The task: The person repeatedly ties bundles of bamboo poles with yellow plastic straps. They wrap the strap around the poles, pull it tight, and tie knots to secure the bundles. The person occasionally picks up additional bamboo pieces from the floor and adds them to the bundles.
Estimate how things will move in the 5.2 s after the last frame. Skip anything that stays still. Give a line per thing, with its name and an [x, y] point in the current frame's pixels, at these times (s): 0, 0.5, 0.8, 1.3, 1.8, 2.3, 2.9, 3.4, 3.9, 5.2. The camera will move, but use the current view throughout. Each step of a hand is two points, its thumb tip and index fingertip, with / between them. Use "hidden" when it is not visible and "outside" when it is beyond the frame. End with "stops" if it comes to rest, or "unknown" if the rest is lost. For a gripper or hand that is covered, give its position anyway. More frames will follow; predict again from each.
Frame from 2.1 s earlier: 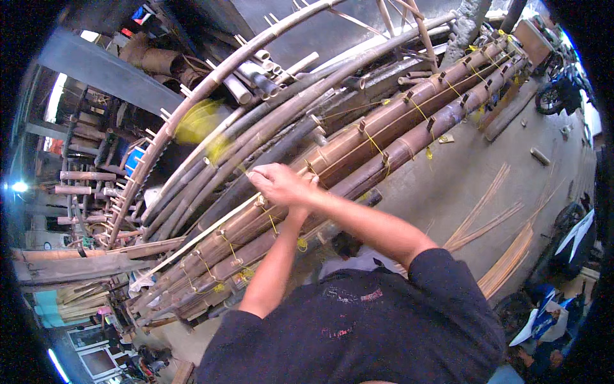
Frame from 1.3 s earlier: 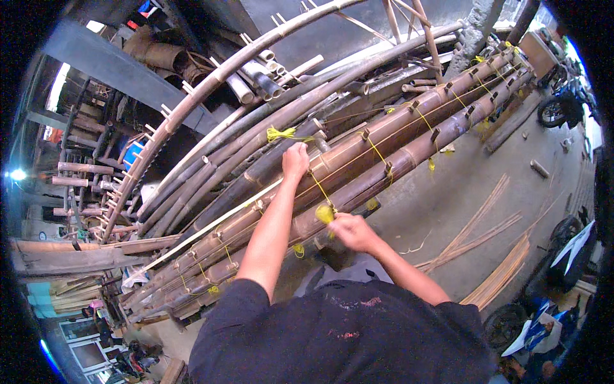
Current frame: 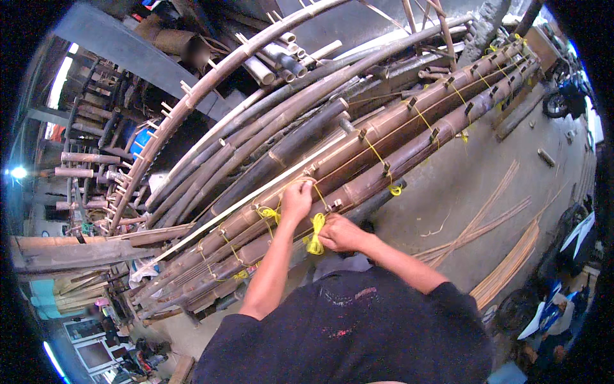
yellow string bundle: [270, 213] [302, 135] hidden hidden hidden hidden hidden hidden hidden hidden
yellow string bundle: [316, 234] [378, 204] hidden hidden hidden hidden hidden hidden hidden hidden
yellow string bundle: hidden hidden hidden [205, 188] [277, 166] hidden hidden hidden hidden hidden
yellow string bundle: hidden hidden hidden hidden hidden [263, 242] [208, 240] [242, 181] hidden hidden
yellow string bundle: hidden hidden hidden hidden hidden hidden hidden hidden [227, 259] [215, 206]
left hand: [310, 181]/[313, 181] [277, 154]/[278, 153] [273, 223]/[268, 213] [267, 215]/[267, 213] [256, 174]/[256, 176] [245, 244]/[242, 235] [236, 237]/[239, 235] [227, 190]/[230, 189] [222, 258]/[220, 253] [209, 216]/[208, 213]
right hand: [321, 240]/[329, 239] [352, 213]/[341, 212] [304, 226]/[298, 231] [230, 222]/[245, 225] [281, 268]/[293, 267] [242, 250]/[241, 256] [242, 280]/[252, 281] [244, 279]/[255, 279] [221, 265]/[215, 266] [225, 292]/[234, 293]

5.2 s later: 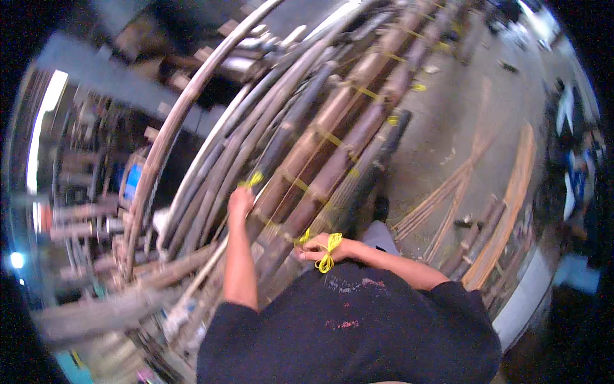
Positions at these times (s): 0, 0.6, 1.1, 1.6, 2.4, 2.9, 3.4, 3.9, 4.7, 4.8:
long thin bamboo slat: hidden [506, 146] [474, 167] [493, 145] [473, 14] [404, 42] [431, 13] [444, 1] outside outside
left hand: [249, 192]/[245, 193] [444, 175]/[442, 171] [452, 195]/[448, 195] [457, 196]/[451, 196] [445, 81]/[438, 83] [326, 136]/[316, 144] [420, 3]/outside outside outside outside
right hand: [304, 258]/[312, 258] [431, 183]/[429, 187] [449, 190]/[453, 195] [473, 171]/[473, 173] [468, 27]/[464, 25] [425, 70]/[415, 76] [486, 42]/[483, 44] [483, 28]/[480, 30] outside outside

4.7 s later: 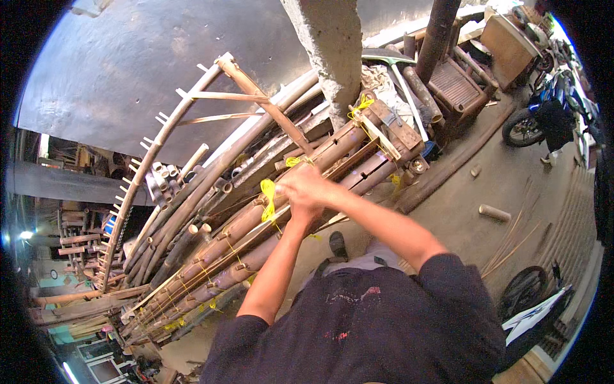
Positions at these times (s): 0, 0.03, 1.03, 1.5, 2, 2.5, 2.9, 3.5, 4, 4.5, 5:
yellow string bundle: hidden hidden hidden [313, 179] [270, 139] [241, 112] hidden hidden hidden hidden hidden
yellow string bundle: [362, 106] [362, 106] [362, 106] [362, 106] [382, 205] [463, 206] hidden hidden hidden [352, 216] [352, 216]
yellow string bundle: hidden hidden hidden hidden hidden hidden hidden [247, 217] [243, 153] hidden hidden
yellow string bundle: hidden hidden hidden hidden hidden hidden hidden hidden hidden [187, 244] [202, 250]
left hand: [320, 188]/[315, 180] [320, 188]/[315, 183] [335, 142]/[329, 143] [368, 149]/[363, 146] [360, 122]/[362, 125] [232, 115]/[234, 116] [269, 218]/[265, 214] [274, 217]/[277, 219] [257, 173]/[257, 173] [242, 246]/[241, 238] [232, 242]/[237, 241]
right hand: [286, 181]/[292, 178] [286, 174]/[294, 165] [382, 188]/[379, 182] [327, 142]/[327, 135] [382, 193]/[388, 195] [462, 190]/[452, 187] [312, 230]/[300, 240] [244, 220]/[257, 227] [285, 263]/[292, 260] [211, 258]/[215, 257] [241, 292]/[254, 290]

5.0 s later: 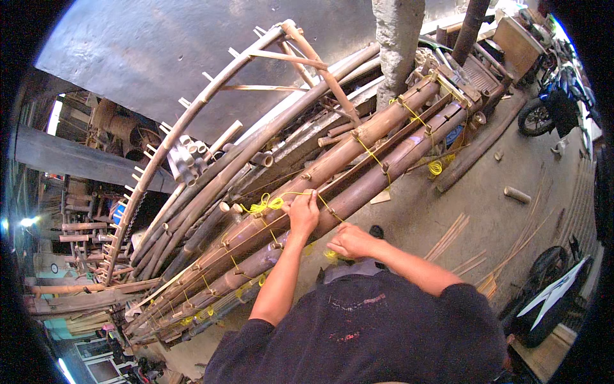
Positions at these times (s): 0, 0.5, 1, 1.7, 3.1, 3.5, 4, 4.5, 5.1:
yellow string bundle: [266, 204] [299, 144] hidden hidden hidden hidden hidden hidden hidden
yellow string bundle: hidden hidden [171, 201] [227, 214] hidden hidden hidden hidden hidden
yellow string bundle: hidden hidden hidden hidden hidden hidden [185, 281] [178, 270] hidden
left hand: [309, 191]/[312, 192] [275, 164]/[273, 161] [276, 222]/[273, 218] [246, 188]/[248, 188] [219, 209]/[223, 209] [190, 233]/[193, 236] [213, 266]/[214, 262] [191, 250]/[197, 250] [192, 289]/[192, 284]
right hand: [324, 248]/[336, 248] [302, 270]/[297, 260] [228, 210]/[237, 210] [357, 231]/[348, 227] [291, 272]/[289, 272] [266, 293]/[259, 293] [184, 256]/[197, 251] [216, 308]/[227, 309] [185, 308]/[187, 306]

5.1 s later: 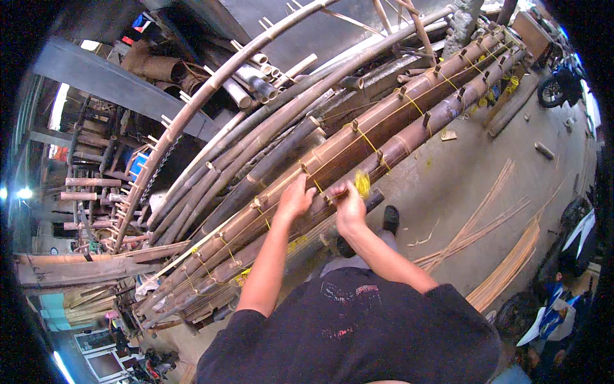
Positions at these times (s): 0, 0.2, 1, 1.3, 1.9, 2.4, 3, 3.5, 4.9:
yellow string bundle: [362, 183] [239, 209] [298, 139] hidden hidden hidden hidden hidden hidden
yellow string bundle: hidden hidden hidden hidden hidden [269, 248] [351, 239] hidden hidden
left hand: [312, 185]/[306, 181] [316, 180]/[307, 168] [292, 138]/[293, 138] [268, 159]/[269, 162] [268, 212]/[264, 204] [261, 207]/[265, 206] [247, 180]/[248, 178] [240, 243]/[234, 231] [216, 260]/[214, 255]
right hand: [316, 203]/[314, 202] [249, 203]/[253, 199] [325, 235]/[336, 235] [299, 254]/[300, 245] [202, 228]/[209, 218] [272, 263]/[283, 262] [347, 238]/[333, 231] [207, 256]/[207, 256] [228, 272]/[225, 276]

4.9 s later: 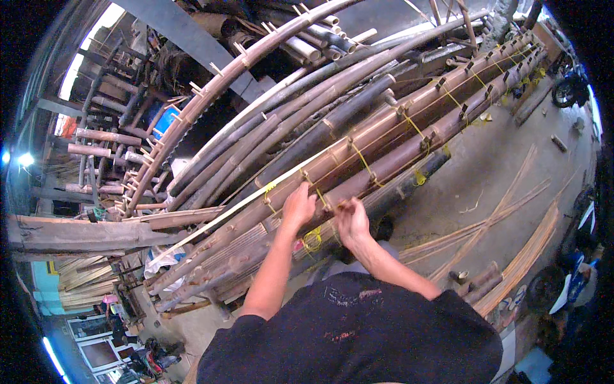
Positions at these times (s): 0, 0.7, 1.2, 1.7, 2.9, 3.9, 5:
long thin bamboo slat: hidden hidden hidden hidden [493, 248] [491, 232] hidden
yellow string bundle: hidden [264, 211] [287, 147] hidden hidden hidden hidden
yellow string bundle: [313, 240] [313, 240] [313, 240] [287, 193] hidden hidden hidden
left hand: [313, 193]/[308, 189] [309, 184]/[309, 184] [284, 155]/[282, 158] [281, 218]/[279, 207] [285, 142]/[279, 133] [459, 247]/[458, 244] [507, 121]/[500, 119]
right hand: [344, 201]/[339, 207] [317, 239]/[327, 238] [313, 246]/[312, 233] [238, 216]/[241, 217] [395, 233]/[390, 240] [467, 245]/[469, 248] [534, 96]/[530, 92]

